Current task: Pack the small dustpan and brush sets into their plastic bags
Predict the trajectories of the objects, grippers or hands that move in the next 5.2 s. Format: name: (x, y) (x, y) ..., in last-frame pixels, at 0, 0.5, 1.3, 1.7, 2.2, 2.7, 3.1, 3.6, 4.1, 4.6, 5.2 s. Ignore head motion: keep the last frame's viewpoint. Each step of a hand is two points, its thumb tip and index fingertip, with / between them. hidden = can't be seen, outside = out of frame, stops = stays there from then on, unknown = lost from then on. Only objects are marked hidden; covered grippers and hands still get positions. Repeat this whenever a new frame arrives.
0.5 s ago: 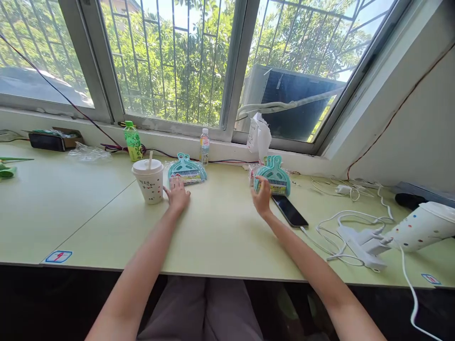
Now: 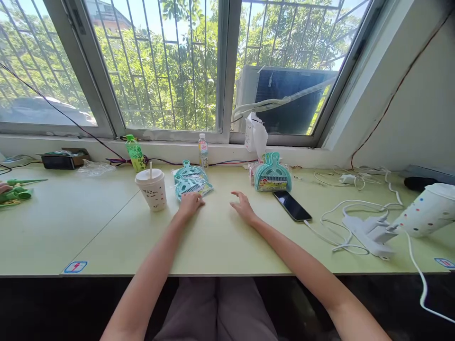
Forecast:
small teal dustpan: (192, 182) (226, 201) (222, 189) (225, 188) (232, 193) (236, 193) (239, 192) (235, 205) (248, 187) (248, 187) (242, 193)
small teal hand brush: (193, 184) (229, 202) (222, 191) (226, 190) (233, 194) (238, 194) (241, 192) (235, 205) (250, 187) (249, 187) (243, 193)
colorful paper label card: (196, 189) (232, 210) (230, 199) (234, 200) (244, 199) (249, 198) (252, 196) (247, 204) (260, 191) (259, 193) (252, 196)
clear plastic bag: (194, 186) (229, 205) (224, 193) (227, 193) (233, 197) (234, 198) (232, 196) (224, 204) (216, 199) (183, 171) (184, 177)
left hand: (203, 200)/(202, 198) (229, 205)/(230, 211) (217, 195)/(207, 184) (217, 195)/(213, 185) (221, 198)/(226, 200) (222, 201)/(223, 201) (212, 190)/(216, 194) (214, 190)/(215, 191) (201, 188)/(203, 194) (190, 186)/(199, 185) (195, 186)/(193, 177)
right hand: (232, 202)/(231, 194) (241, 203)/(241, 194) (237, 196)/(238, 193) (237, 193)/(237, 196) (243, 191)/(245, 189) (248, 189)/(251, 187) (250, 187)/(252, 185) (242, 195)/(242, 191) (260, 184)/(264, 182) (261, 187)/(263, 184) (253, 190)/(256, 187)

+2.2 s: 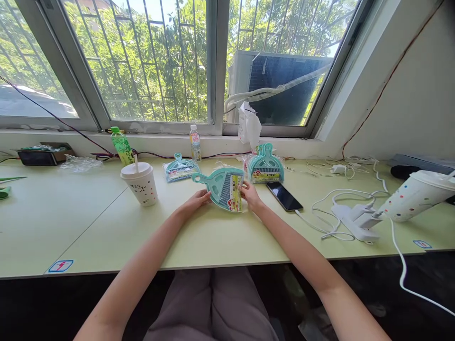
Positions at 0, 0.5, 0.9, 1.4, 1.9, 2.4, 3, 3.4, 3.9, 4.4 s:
small teal dustpan: (224, 187) (229, 186) (232, 185) (227, 198) (241, 179) (240, 180) (234, 186) stops
small teal hand brush: (225, 188) (231, 187) (233, 185) (228, 198) (242, 179) (242, 180) (236, 186) stops
colorful paper label card: (235, 192) (241, 191) (243, 188) (239, 197) (252, 183) (251, 185) (244, 189) stops
clear plastic bag: (225, 190) (226, 191) (224, 190) (215, 198) (208, 193) (173, 165) (174, 171) (168, 173) stops
left hand: (212, 192)/(218, 193) (214, 194)/(215, 194) (204, 183)/(208, 188) (205, 184)/(207, 185) (192, 182)/(195, 188) (181, 181)/(190, 179) (186, 180)/(184, 171) (179, 182)/(177, 169) (180, 185)/(176, 173) (179, 189)/(178, 180)
right hand: (235, 184)/(238, 181) (240, 182)/(243, 180) (242, 179)/(245, 177) (234, 188)/(235, 183) (253, 176)/(257, 175) (253, 179)/(256, 176) (245, 182)/(248, 180) stops

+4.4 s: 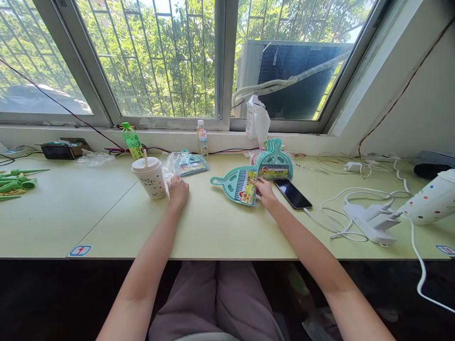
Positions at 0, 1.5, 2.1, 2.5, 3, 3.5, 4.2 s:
small teal dustpan: (239, 184) (223, 192) (228, 201) (231, 207) (228, 200) (228, 211) (225, 212)
small teal hand brush: (240, 184) (222, 195) (244, 187) (228, 202) (225, 198) (227, 210) (225, 210)
colorful paper label card: (249, 188) (266, 192) stops
clear plastic bag: (176, 167) (188, 166) stops
left hand: (186, 183)/(185, 175) (210, 182)/(202, 166) unknown
right hand: (251, 181)/(253, 178) (230, 183)/(229, 180) (247, 170)/(244, 179) (233, 178)/(233, 182) (228, 182)/(227, 177) (224, 190)/(224, 190) (223, 189)/(224, 192)

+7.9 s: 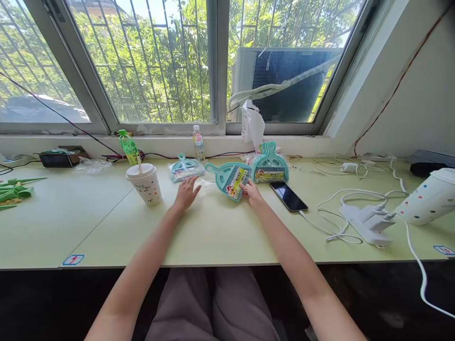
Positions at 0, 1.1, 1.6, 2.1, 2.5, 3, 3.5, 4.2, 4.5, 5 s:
small teal dustpan: (232, 179) (229, 182) (225, 184) (222, 186) (220, 184) (221, 178) (217, 188) (216, 182) (222, 177) (223, 178)
small teal hand brush: (232, 179) (229, 182) (225, 184) (222, 186) (220, 184) (221, 178) (217, 188) (216, 182) (222, 177) (223, 178)
colorful paper label card: (238, 183) (233, 186) (231, 187) (229, 188) (226, 187) (226, 184) (222, 190) (221, 188) (223, 188) (226, 185)
clear plastic bag: (195, 182) (181, 183) (185, 180) (184, 174) (186, 172) (184, 159) (191, 180) (208, 174) (221, 176) (224, 182)
left hand: (199, 189)/(202, 183) (200, 192)/(202, 193) (189, 195)/(199, 183) (185, 184)/(189, 170) (191, 180)/(194, 171) (192, 180)/(180, 167) (198, 187)/(202, 175) (205, 180)/(206, 179) (218, 190)/(221, 188) (219, 191)/(219, 187)
right hand: (239, 184)/(241, 181) (236, 185)/(237, 182) (233, 188)/(234, 184) (231, 188)/(231, 186) (229, 188)/(229, 185) (227, 185)/(229, 184) (225, 191)/(226, 188) (223, 187)/(227, 187) (226, 188)/(231, 187) (228, 187)/(231, 186)

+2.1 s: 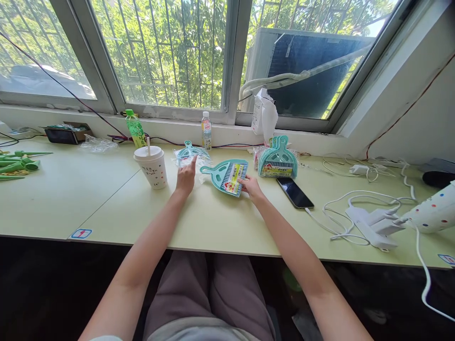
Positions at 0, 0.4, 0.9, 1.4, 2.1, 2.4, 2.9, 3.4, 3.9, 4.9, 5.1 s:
small teal dustpan: (228, 176) (227, 174) (228, 168) (223, 177) (223, 171) (230, 167) stops
small teal hand brush: (228, 176) (227, 174) (228, 168) (223, 177) (223, 171) (230, 167) stops
clear plastic bag: (191, 161) (193, 158) (193, 145) (197, 167) (215, 162) (228, 166) (231, 172) stops
left hand: (191, 171)/(196, 157) (198, 167)/(201, 158) (199, 167)/(189, 153) (205, 176)/(209, 164) (212, 169)/(212, 168) (225, 180)/(228, 178) (226, 181)/(226, 177) (226, 180)/(224, 174) (223, 177)/(221, 168) (225, 182)/(222, 171) (225, 181)/(221, 172)
right hand: (237, 179)/(238, 177) (235, 179)/(236, 176) (235, 175)/(236, 174) (231, 181)/(233, 179) (230, 178)/(233, 177) (233, 178)/(238, 178) (235, 178)/(238, 177) (229, 179)/(236, 174) (228, 181)/(235, 173) (234, 175)/(235, 173) (234, 175)/(235, 173)

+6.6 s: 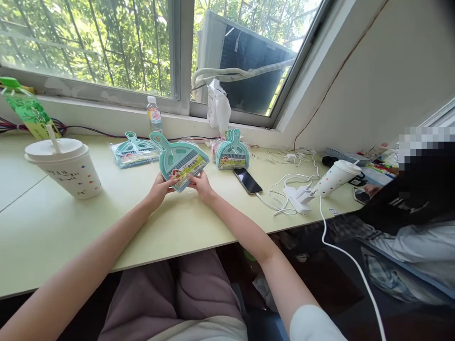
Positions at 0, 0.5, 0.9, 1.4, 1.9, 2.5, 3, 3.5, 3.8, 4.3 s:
small teal dustpan: (181, 163) (182, 166) (169, 168) (175, 172) (179, 173) (180, 170) (181, 170) (196, 159) (190, 156) (193, 158)
small teal hand brush: (181, 163) (182, 166) (169, 168) (175, 172) (179, 173) (180, 170) (181, 170) (196, 159) (190, 156) (193, 158)
colorful paper label card: (188, 170) (187, 174) (174, 175) (176, 180) (181, 182) (182, 178) (185, 177) (193, 164) (188, 159) (192, 163)
clear plastic bag: (183, 167) (184, 170) (171, 174) (176, 176) (180, 177) (181, 174) (182, 173) (196, 162) (190, 157) (193, 161)
left hand: (182, 181)/(178, 173) (180, 184)/(177, 175) (163, 181)/(161, 170) (165, 183)/(164, 181) (171, 186)/(171, 183) (174, 181)/(170, 177) (166, 180)/(165, 178) (164, 173)/(163, 174) (168, 178)/(165, 174) (170, 181)/(173, 180)
right hand: (186, 176)/(193, 172) (189, 178)/(191, 175) (203, 178)/(193, 175) (198, 170)/(196, 172) (199, 173)/(198, 164) (199, 173)/(199, 168) (175, 192)/(161, 186) (197, 170)/(186, 166) (192, 167)/(180, 158) (203, 163)/(201, 162)

